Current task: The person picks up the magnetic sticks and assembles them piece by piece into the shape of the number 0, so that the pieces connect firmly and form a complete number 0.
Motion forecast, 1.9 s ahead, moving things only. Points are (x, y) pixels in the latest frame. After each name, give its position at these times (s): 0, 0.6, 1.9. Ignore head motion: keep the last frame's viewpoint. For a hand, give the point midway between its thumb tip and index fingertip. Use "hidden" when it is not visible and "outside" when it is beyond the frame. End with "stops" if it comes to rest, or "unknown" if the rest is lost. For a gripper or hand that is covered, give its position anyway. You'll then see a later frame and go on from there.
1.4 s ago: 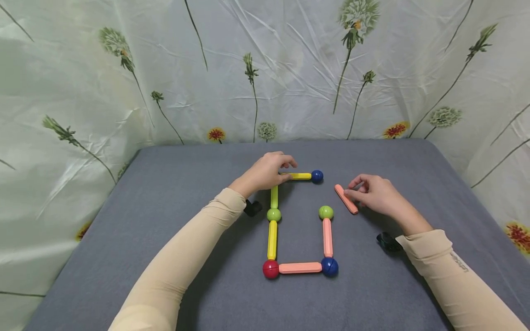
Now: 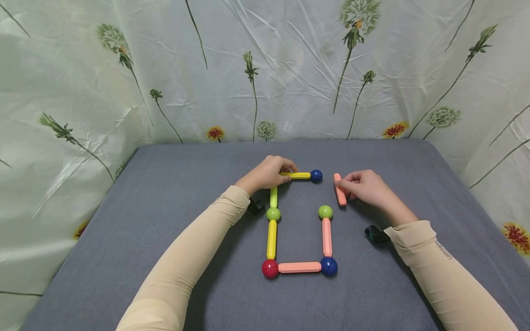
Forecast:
pink magnetic stick: (340, 189) (326, 188) hidden
right hand: (338, 187) (324, 185) unknown

